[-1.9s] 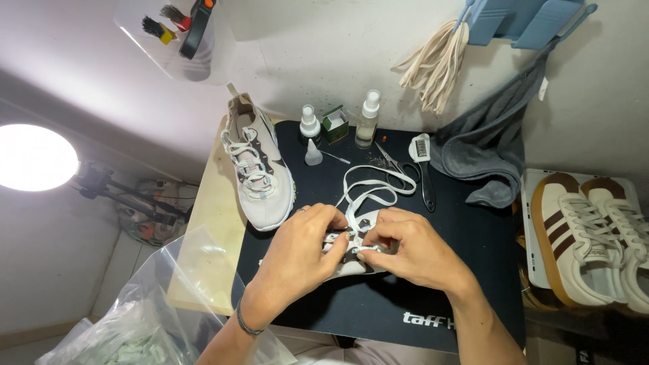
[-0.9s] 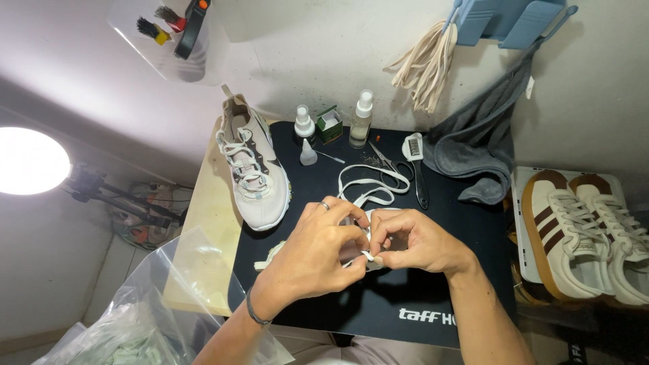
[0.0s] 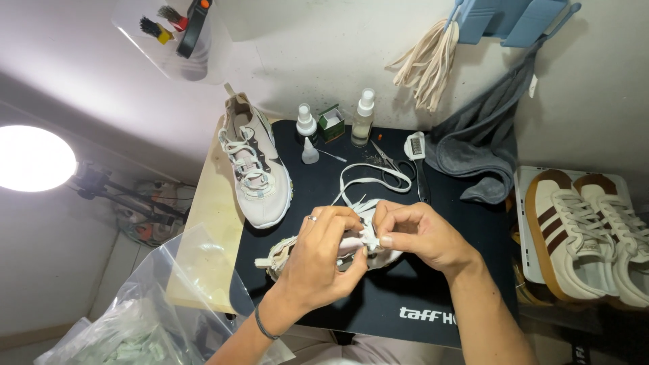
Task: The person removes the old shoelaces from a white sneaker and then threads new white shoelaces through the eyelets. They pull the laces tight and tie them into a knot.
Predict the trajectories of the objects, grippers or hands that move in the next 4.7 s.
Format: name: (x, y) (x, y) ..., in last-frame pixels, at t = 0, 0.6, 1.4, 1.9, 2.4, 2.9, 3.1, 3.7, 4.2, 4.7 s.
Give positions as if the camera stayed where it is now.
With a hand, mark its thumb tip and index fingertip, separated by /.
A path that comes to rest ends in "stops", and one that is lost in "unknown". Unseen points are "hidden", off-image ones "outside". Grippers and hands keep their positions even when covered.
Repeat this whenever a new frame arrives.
white sneaker: (340, 248) (340, 246) (339, 244) (342, 245) (342, 245) (341, 246) (342, 244) (337, 230) stops
white shoelace: (362, 205) (361, 206) (368, 223) (367, 230) (360, 228) (358, 228) (358, 227) (358, 222) (363, 224) (355, 211)
left hand: (361, 250)/(357, 234) (378, 260)/(383, 263) (364, 242)/(366, 210) (355, 244)/(349, 217) (347, 248)/(320, 246) (332, 244)/(319, 243) (335, 245)/(330, 244) (326, 227)/(325, 193) (323, 228)/(319, 194) (332, 231)/(328, 199)
right hand: (378, 242)/(385, 249) (364, 243)/(378, 259) (388, 227)/(397, 239) (416, 243)/(425, 251) (369, 240)/(372, 249) (356, 258)/(360, 253) (362, 249)/(368, 255) (406, 259)/(417, 261) (415, 233)/(429, 236) (352, 235)/(361, 239)

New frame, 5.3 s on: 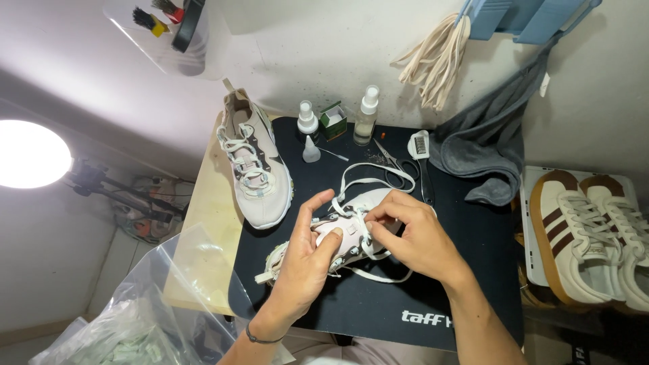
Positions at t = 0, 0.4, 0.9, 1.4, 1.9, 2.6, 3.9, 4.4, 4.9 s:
white shoelace: (364, 221) (360, 219) (369, 221) (364, 221) (370, 224) (369, 228) (386, 243) (376, 251) (379, 252)
left hand: (339, 234)/(336, 193) (338, 239)/(347, 206) (334, 237)/(342, 202) (335, 238)/(343, 202) (334, 239)/(338, 200) (336, 242)/(343, 204) (338, 245)/(347, 208) stops
right hand: (371, 225)/(366, 227) (357, 222)/(355, 224) (387, 231)/(383, 241) (366, 232)/(363, 228) (379, 236)/(388, 246) (368, 230)/(372, 238) (448, 257)/(449, 261) (370, 233)/(377, 241) (379, 233)/(382, 226)

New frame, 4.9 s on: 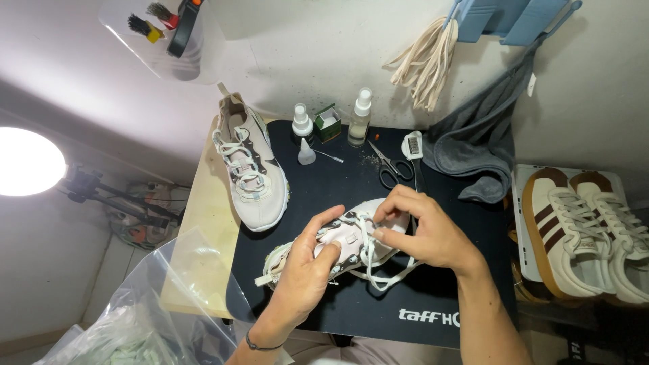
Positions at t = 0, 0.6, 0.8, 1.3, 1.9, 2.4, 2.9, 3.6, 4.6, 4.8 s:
white shoelace: (375, 251) (386, 251) (379, 256) (395, 252) (379, 258) (382, 250) (382, 249) (384, 248) (380, 261) (380, 262)
right hand: (375, 233)/(377, 225) (413, 234)/(426, 243) (366, 238)/(371, 235) (425, 225)/(436, 231) (368, 241)/(366, 244) (382, 213)/(371, 207) (384, 207)/(378, 210) (395, 197)/(392, 200) (370, 263)/(362, 259) (370, 251)/(371, 259)

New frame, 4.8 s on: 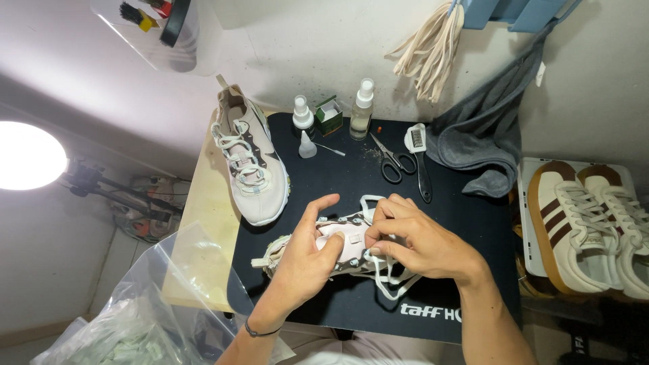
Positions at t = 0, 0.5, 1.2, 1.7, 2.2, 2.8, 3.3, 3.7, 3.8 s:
white sneaker: (340, 243) (335, 231) (337, 229) (332, 224) (325, 220) (327, 225) (327, 227) stops
white shoelace: (381, 257) (373, 236) (375, 234) (391, 221) (379, 224) (369, 248) (361, 245) (366, 228) (363, 229)
left hand: (336, 235)/(339, 197) (340, 238)/(331, 196) (335, 231)/(335, 193) (325, 227)/(317, 184) (319, 222)/(309, 181) (328, 226)/(320, 186) (343, 236)/(325, 191) stops
right hand: (370, 246)/(371, 254) (370, 226)/(371, 237) (361, 255)/(383, 238) (419, 204)/(416, 204) (400, 224)/(395, 209) (388, 231)/(394, 228) (361, 224)/(359, 226) (377, 215)/(367, 206) (359, 238)/(353, 230)

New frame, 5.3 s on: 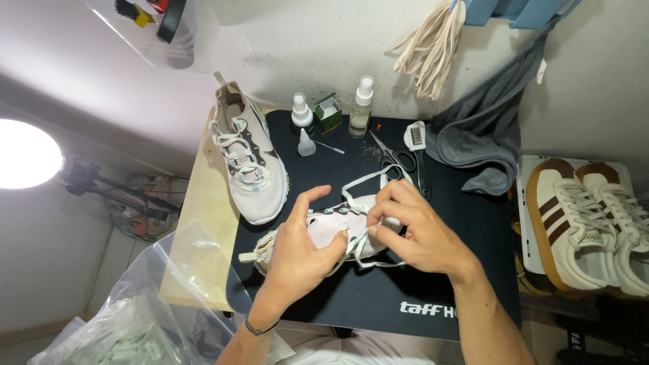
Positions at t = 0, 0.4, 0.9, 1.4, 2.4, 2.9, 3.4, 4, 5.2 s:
white shoelace: (369, 223) (392, 206) (373, 208) (377, 211) (369, 208) (368, 210) (371, 209) (375, 209) (386, 208)
left hand: (340, 236)/(331, 194) (341, 237)/(333, 196) (342, 238)/(341, 206) (337, 226)/(343, 212) (334, 225)/(339, 215) stops
right hand: (369, 227)/(371, 232) (438, 182)/(438, 180) (366, 215)/(365, 213) (386, 218)/(381, 220) (364, 217)/(366, 218) (365, 217)/(365, 214) (382, 210)/(376, 194) (394, 202)/(386, 198) (431, 190)/(439, 199)

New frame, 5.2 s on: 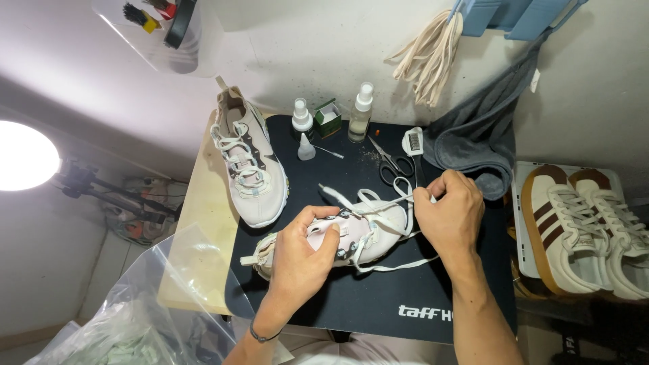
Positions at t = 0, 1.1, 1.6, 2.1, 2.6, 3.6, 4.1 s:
right hand: (429, 193)/(437, 202) (418, 194)/(418, 187) (378, 235)/(373, 236) (378, 231)/(380, 232) (385, 220)/(382, 221) (388, 219)/(393, 224) (389, 219)/(392, 225)

